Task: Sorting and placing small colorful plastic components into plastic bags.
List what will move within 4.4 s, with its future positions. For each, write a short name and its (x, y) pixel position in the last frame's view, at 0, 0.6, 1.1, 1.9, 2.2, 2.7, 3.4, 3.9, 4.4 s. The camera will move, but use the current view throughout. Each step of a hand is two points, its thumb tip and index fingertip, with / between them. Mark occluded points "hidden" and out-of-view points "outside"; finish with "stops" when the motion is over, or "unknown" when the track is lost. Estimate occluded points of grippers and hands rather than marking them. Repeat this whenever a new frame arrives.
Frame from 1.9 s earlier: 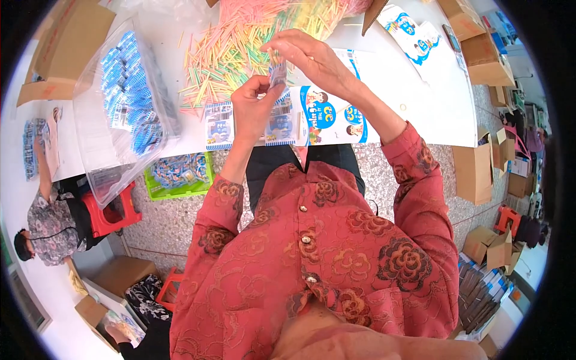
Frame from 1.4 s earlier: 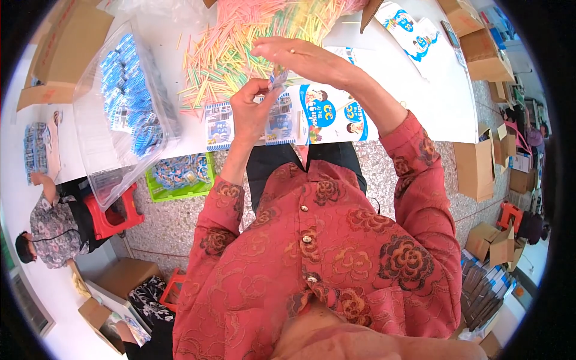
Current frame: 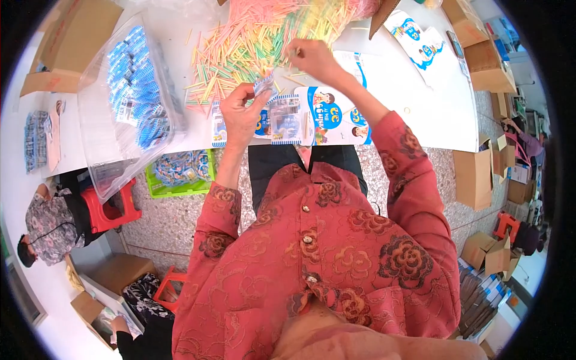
small clear bag with blue striped edges: (264, 85) (284, 83) (286, 88) (261, 81) (270, 92) (292, 92) (311, 106) (356, 105) (370, 95)
small bunch of pastel plastic sticks: (292, 58) (295, 59) (287, 70) hidden hidden hidden hidden hidden hidden
left hand: (268, 93)/(262, 90) (281, 94)/(274, 92) (285, 95)/(281, 92) (262, 84)/(258, 85) (267, 89)/(262, 87) (276, 95)/(272, 91) (296, 114)/(293, 98) (285, 101)/(283, 94) (308, 97)/(305, 94)
right hand: (290, 57)/(289, 54) (290, 67)/(285, 64) (286, 63)/(280, 52) (299, 130)/(297, 124) (319, 167)/(315, 164) (303, 145)/(299, 134) (329, 93)/(325, 65) (331, 88)/(328, 84) (334, 85)/(330, 84)

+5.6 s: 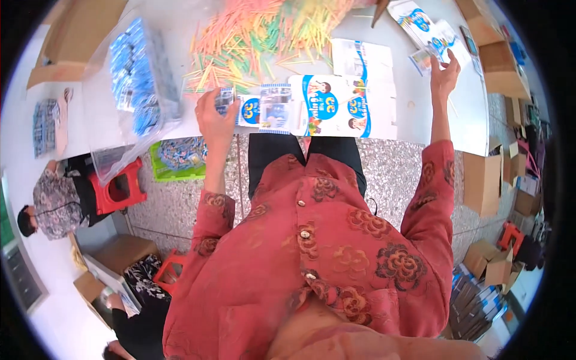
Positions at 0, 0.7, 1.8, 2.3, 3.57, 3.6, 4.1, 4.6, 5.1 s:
small clear bag with blue striped edges: (275, 107) (273, 108) (275, 123) (272, 127) (241, 127) (241, 126) (242, 127) (243, 124) (249, 118)
left hand: (234, 103)/(218, 90) (263, 103)/(248, 87) (278, 119)/(272, 120) (280, 121)/(271, 123) (249, 126)/(242, 128) (248, 126)/(242, 128) (248, 127)/(242, 130) (249, 124)/(243, 126) (254, 120)/(247, 122)
right hand: (429, 55)/(446, 51) (282, 91)/(286, 88) (289, 108)/(284, 89) (293, 128)/(287, 121) (252, 71)/(245, 69) (252, 71)/(245, 69) (255, 69)/(248, 68) (264, 59)/(268, 57) (269, 63)/(271, 61)

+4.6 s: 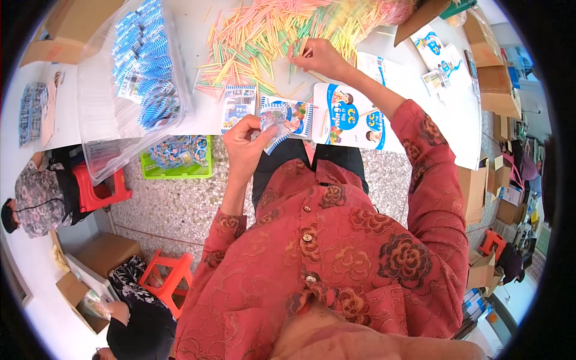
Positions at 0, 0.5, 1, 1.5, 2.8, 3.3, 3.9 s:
small clear bag with blue striped edges: (274, 128) (278, 122) (299, 107) (304, 105) (298, 77) (287, 72) (287, 68)
small bunch of pastel plastic sticks: (300, 50) (303, 60) (333, 77) (327, 82) (298, 73) (287, 79) (288, 76)
left hand: (274, 128)/(267, 129) (279, 124)/(271, 125) (297, 115)/(292, 113) (302, 112)/(296, 111) (300, 88)/(298, 85) (274, 71)/(286, 70) (278, 76)/(282, 70)
right hand: (289, 61)/(291, 60) (293, 66)/(295, 64) (311, 87)/(310, 82) (319, 93)/(315, 88) (307, 47)/(289, 41) (309, 57)/(300, 47) (311, 61)/(308, 57)

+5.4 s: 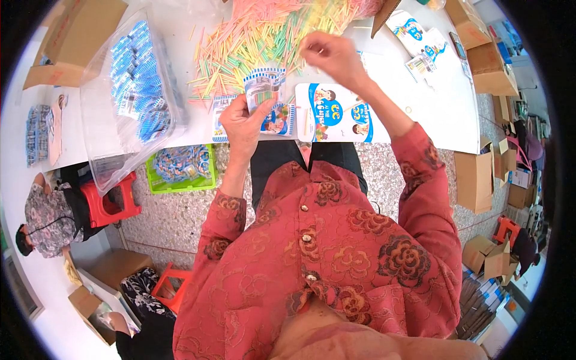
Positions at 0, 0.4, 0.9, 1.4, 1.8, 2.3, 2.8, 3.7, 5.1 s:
small clear bag with blue striped edges: (264, 89) (278, 93) (279, 101) (284, 99) (288, 97) (293, 95) (295, 86) (413, 70) (415, 68)
yellow plastic stick: (304, 49) (300, 59) (290, 72) (289, 69) hidden hidden hidden hidden hidden
left hand: (270, 100)/(265, 95) (282, 102)/(278, 95) (282, 106)/(279, 101) (288, 106)/(285, 99) (291, 106)/(288, 96) (294, 108)/(291, 95) (297, 103)/(293, 93) (187, 121)/(184, 115) (232, 123)/(210, 116)
right hand: (305, 57)/(303, 53) (301, 68)/(297, 60) (290, 82)/(291, 74) (288, 80)/(284, 74) (297, 67)/(287, 62) (305, 73)/(299, 70) (310, 87)/(298, 58) (417, 70)/(420, 76) (364, 90)/(362, 87)

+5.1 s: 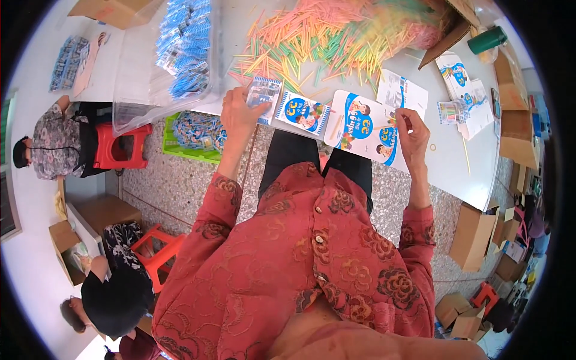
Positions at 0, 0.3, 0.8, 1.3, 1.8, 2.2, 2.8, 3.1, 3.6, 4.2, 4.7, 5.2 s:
small clear bag with blue striped edges: (263, 96) (266, 95) (259, 91) (301, 111) (313, 119) (314, 118) (283, 117) (258, 125) (253, 126) (258, 129) stops
left hand: (265, 107)/(246, 94) (260, 100)/(246, 92) (247, 89)/(243, 89) (291, 111)/(291, 112) (307, 124)/(301, 122) (310, 123)/(300, 122) (283, 125)/(271, 129) (261, 132)/(252, 136) (257, 133)/(251, 135) (261, 134)/(255, 135) (264, 134)/(258, 134) (265, 134)/(260, 134)
right hand: (398, 116)/(398, 113) (388, 115)/(388, 112) (372, 113)/(372, 109) (309, 107)/(310, 99) (317, 118)/(320, 105) (326, 124)/(323, 104) (301, 78)/(297, 68) (272, 65)/(260, 55) (267, 66)/(261, 60) (258, 64)/(259, 61) (244, 79)/(252, 59) (249, 70)/(247, 70)

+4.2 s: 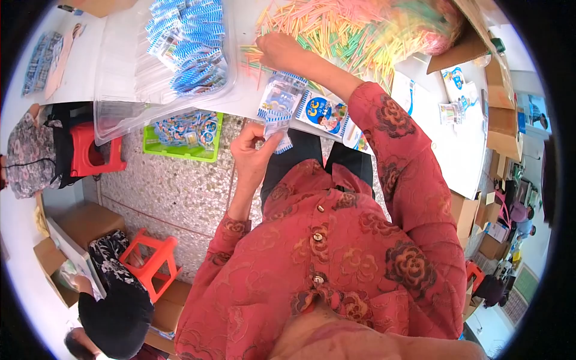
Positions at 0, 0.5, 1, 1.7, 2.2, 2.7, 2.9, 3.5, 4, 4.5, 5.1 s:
small clear bag with blue striped edges: (277, 130) (280, 131) (281, 133) (286, 131) (315, 118) (348, 120) (351, 122) (355, 126) (353, 131) (360, 114) (375, 94)
small bunch of pastel plastic sticks: hidden hidden hidden (299, 30) (355, 72) (409, 105) (402, 105) (408, 109) (404, 115) (401, 103) (374, 100)
left hand: (278, 136)/(272, 136) (281, 136)/(275, 135) (283, 135)/(277, 135) (286, 136)/(281, 135) (313, 125)/(303, 125) (345, 125)/(338, 121) (347, 128)/(342, 123) (350, 131)/(345, 127) (350, 134)/(345, 128) (360, 118)/(360, 112) (375, 103)/(377, 94)
right hand: (265, 55)/(266, 52) (249, 71)/(258, 50) (255, 61)/(252, 62) (294, 43)/(297, 43) (349, 76)/(348, 72) (398, 115)/(397, 105) (390, 120)/(389, 109) (398, 123)/(395, 119) (393, 130)/(392, 121) (394, 117)/(393, 105) (406, 86)/(402, 70)

